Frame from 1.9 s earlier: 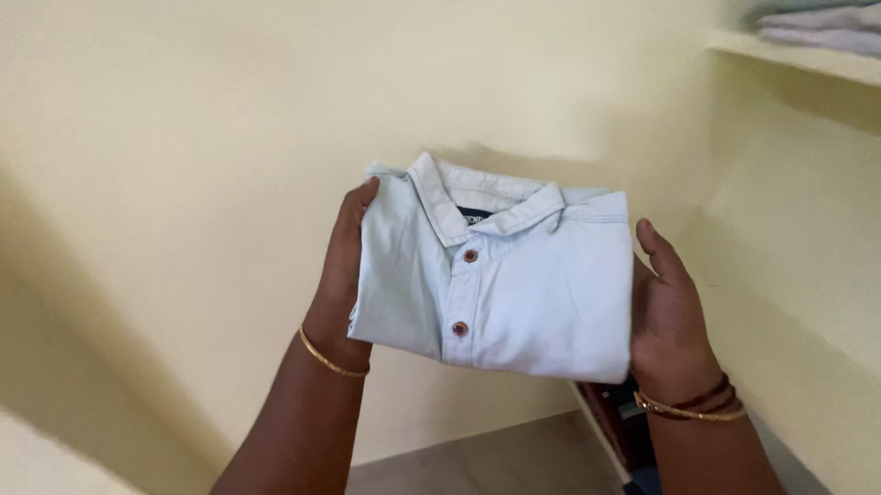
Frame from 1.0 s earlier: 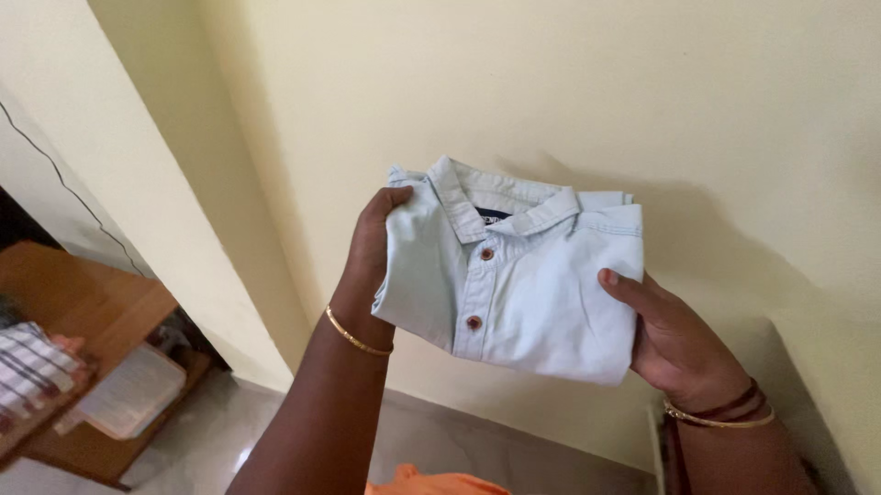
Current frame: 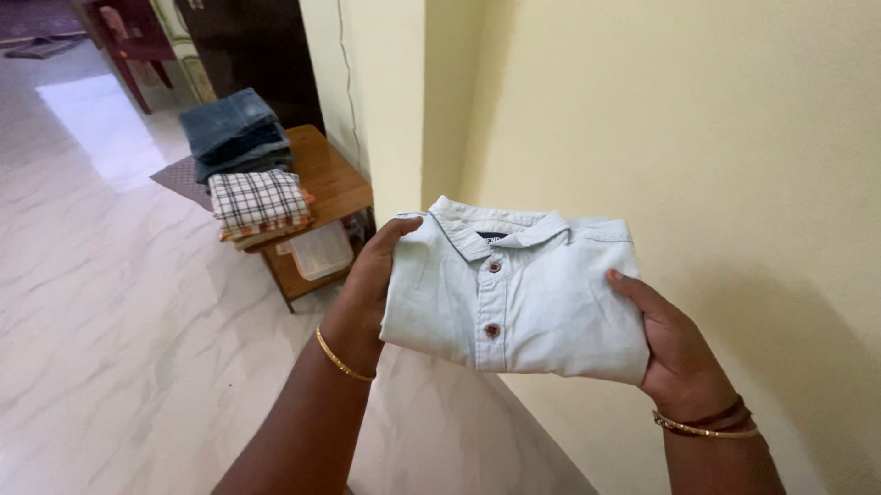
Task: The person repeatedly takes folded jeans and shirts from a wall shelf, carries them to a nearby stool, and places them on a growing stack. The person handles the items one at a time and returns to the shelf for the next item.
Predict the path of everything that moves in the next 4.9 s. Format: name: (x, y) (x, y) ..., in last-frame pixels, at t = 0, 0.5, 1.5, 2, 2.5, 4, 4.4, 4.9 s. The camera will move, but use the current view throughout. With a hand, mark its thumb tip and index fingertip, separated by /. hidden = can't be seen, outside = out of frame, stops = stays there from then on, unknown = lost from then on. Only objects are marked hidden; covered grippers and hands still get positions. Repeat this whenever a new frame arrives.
light blue folded shirt with brown buttons: (512, 293) (357, 333) (228, 277) (327, 287) (294, 293) (253, 207) stops
left hand: (418, 219)/(451, 228) (297, 257)/(337, 260) (141, 266)/(186, 259) (243, 284)/(265, 285) (265, 283)/(275, 294) (306, 229)/(310, 237) (364, 210)/(374, 215) (432, 214)/(447, 219)
right hand: (613, 275)/(579, 268) (514, 283)/(486, 277) (416, 218)/(395, 224) (435, 246)/(411, 250) (386, 280)/(374, 290) (380, 252)/(371, 253) (433, 263)/(427, 260) (517, 357)/(511, 349)

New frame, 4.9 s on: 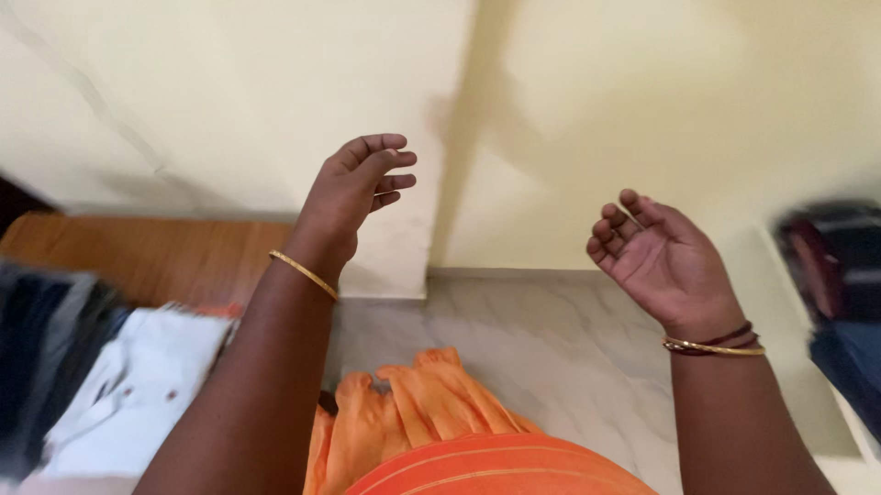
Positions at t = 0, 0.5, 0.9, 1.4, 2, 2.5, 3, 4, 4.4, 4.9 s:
left hand: (392, 153)/(402, 145) (644, 119)/(653, 117) outside outside outside outside outside outside outside outside
right hand: (646, 201)/(630, 201) outside outside outside outside unknown

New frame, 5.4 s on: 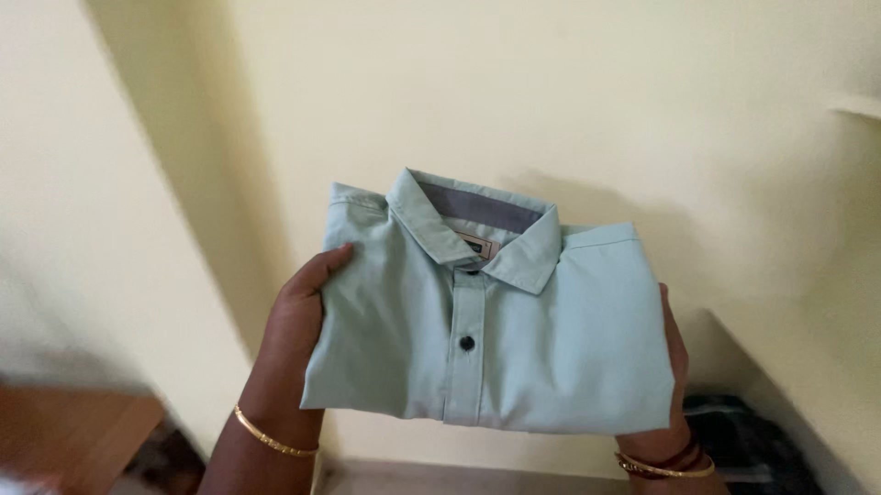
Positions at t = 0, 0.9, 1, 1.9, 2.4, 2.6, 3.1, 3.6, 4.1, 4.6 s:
mint green folded shirt with dark buttons: (487, 322) outside outside outside outside outside outside outside outside outside
left hand: (346, 248)/(377, 256) outside outside outside outside outside outside outside outside outside
right hand: (666, 278)/(611, 250) (206, 386)/(146, 418) (176, 397)/(124, 434) (87, 359)/(43, 423) outside outside outside outside outside (25, 395)/(9, 408)

